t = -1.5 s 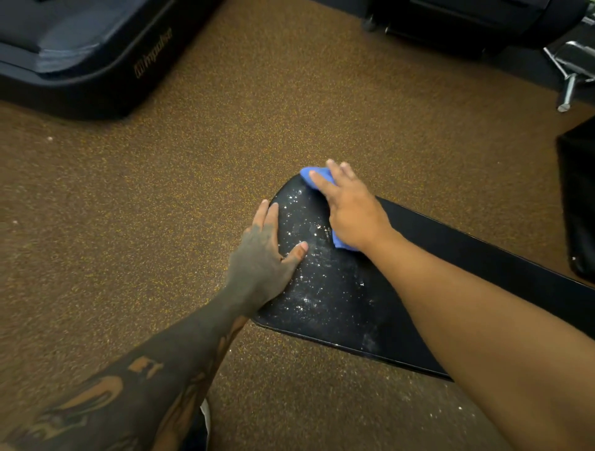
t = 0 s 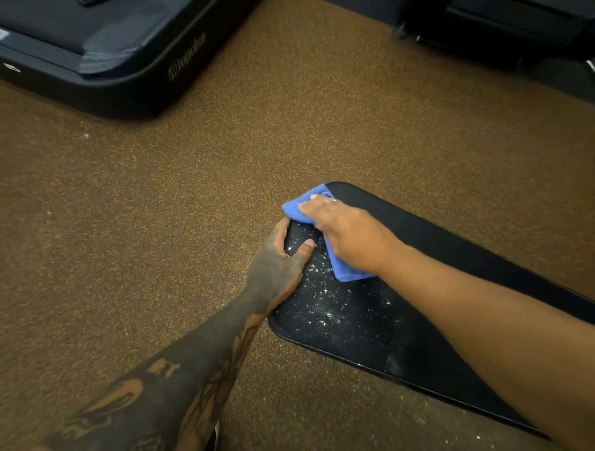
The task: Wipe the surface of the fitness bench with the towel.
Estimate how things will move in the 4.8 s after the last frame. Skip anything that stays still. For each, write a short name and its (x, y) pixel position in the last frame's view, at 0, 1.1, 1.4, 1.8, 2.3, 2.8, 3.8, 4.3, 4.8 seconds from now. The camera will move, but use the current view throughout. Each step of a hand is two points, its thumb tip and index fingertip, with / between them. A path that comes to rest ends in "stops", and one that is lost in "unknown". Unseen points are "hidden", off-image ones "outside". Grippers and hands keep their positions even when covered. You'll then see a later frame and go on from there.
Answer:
blue towel: (330, 234) (345, 249) (332, 249) (330, 241) (314, 241) (312, 252) (306, 297) (308, 264) (304, 313)
left hand: (311, 240)/(294, 212) (309, 240)/(299, 226) (282, 240)/(305, 233) (286, 237)/(307, 233) (279, 243)/(300, 238) (270, 244)/(299, 243) (254, 227)/(290, 235) (250, 230)/(294, 241) (262, 232)/(292, 237)
right hand: (332, 229)/(307, 208) (339, 228)/(353, 191) (329, 236)/(322, 200) (333, 226)/(315, 200) (318, 233)/(288, 218) (320, 252)/(287, 234) (318, 290)/(285, 284) (315, 256)/(281, 249) (313, 308)/(279, 303)

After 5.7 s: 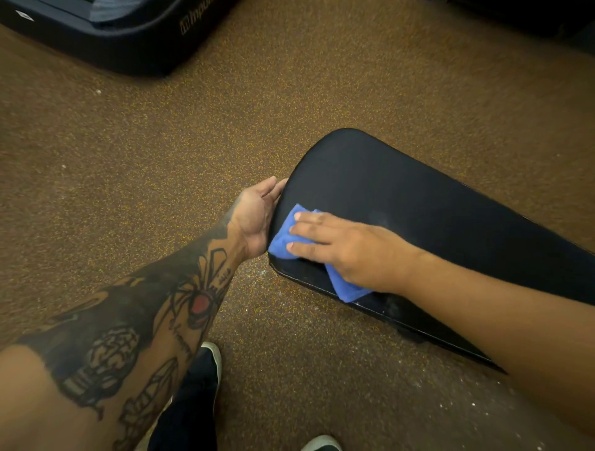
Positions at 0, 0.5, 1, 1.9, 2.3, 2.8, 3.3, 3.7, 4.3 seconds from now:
blue towel: (319, 253) (322, 257) (323, 272) (340, 241) (356, 240) (373, 235) (373, 257) (394, 274) (391, 271)
left hand: (273, 181)/(300, 186) (289, 183)/(309, 192) (285, 190)/(310, 183) (289, 182)/(285, 167) (291, 180)/(294, 175) (295, 182)/(291, 169) (298, 180)/(295, 176) (297, 183)/(295, 171) (295, 184)/(298, 169)
right hand: (324, 245)/(296, 244) (335, 252)/(312, 225) (337, 272)/(320, 238) (384, 223)/(404, 200) (417, 214)/(418, 198) (346, 227)/(379, 198) (349, 264)/(370, 225) (370, 278)/(399, 241) (369, 267)/(407, 243)

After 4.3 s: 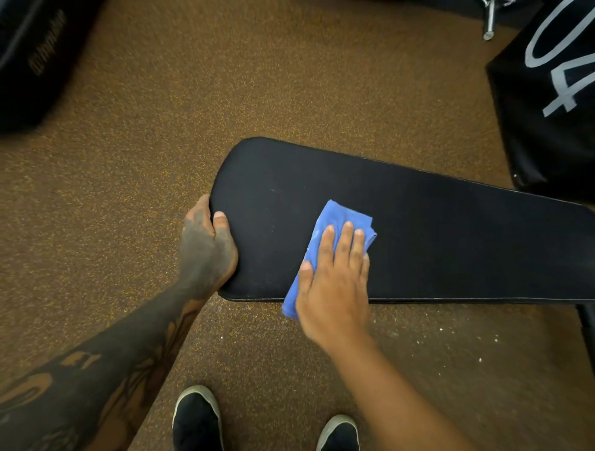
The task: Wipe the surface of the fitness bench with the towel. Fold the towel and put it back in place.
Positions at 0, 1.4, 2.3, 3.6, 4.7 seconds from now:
blue towel: (329, 259) (288, 235) (300, 264) (264, 260) (298, 226)
left hand: (217, 210)/(215, 193) (215, 211)/(214, 194) (213, 210)/(213, 195) (210, 209)/(210, 194) (261, 242)/(260, 247)
right hand: (310, 263)/(334, 228) (276, 238)/(281, 200) (285, 264)/(297, 230) (253, 257)/(254, 219) (318, 170)/(323, 157)

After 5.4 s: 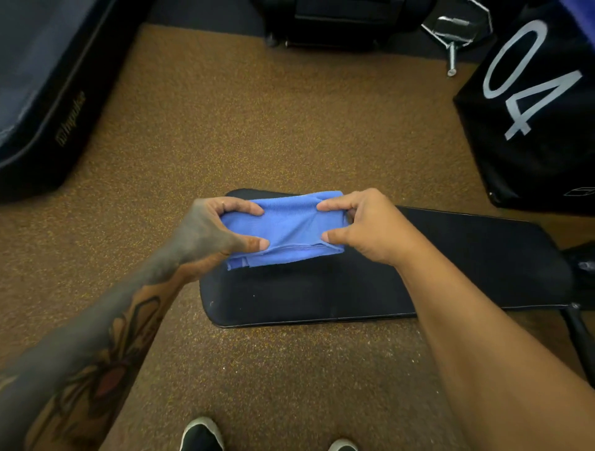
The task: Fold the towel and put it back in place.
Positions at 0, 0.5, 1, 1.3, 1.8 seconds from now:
blue towel: (285, 229) (361, 192) outside outside outside
left hand: (269, 245)/(261, 216) (323, 202)/(332, 158) outside outside outside
right hand: (324, 235)/(317, 209) (408, 219)/(411, 177) outside outside outside

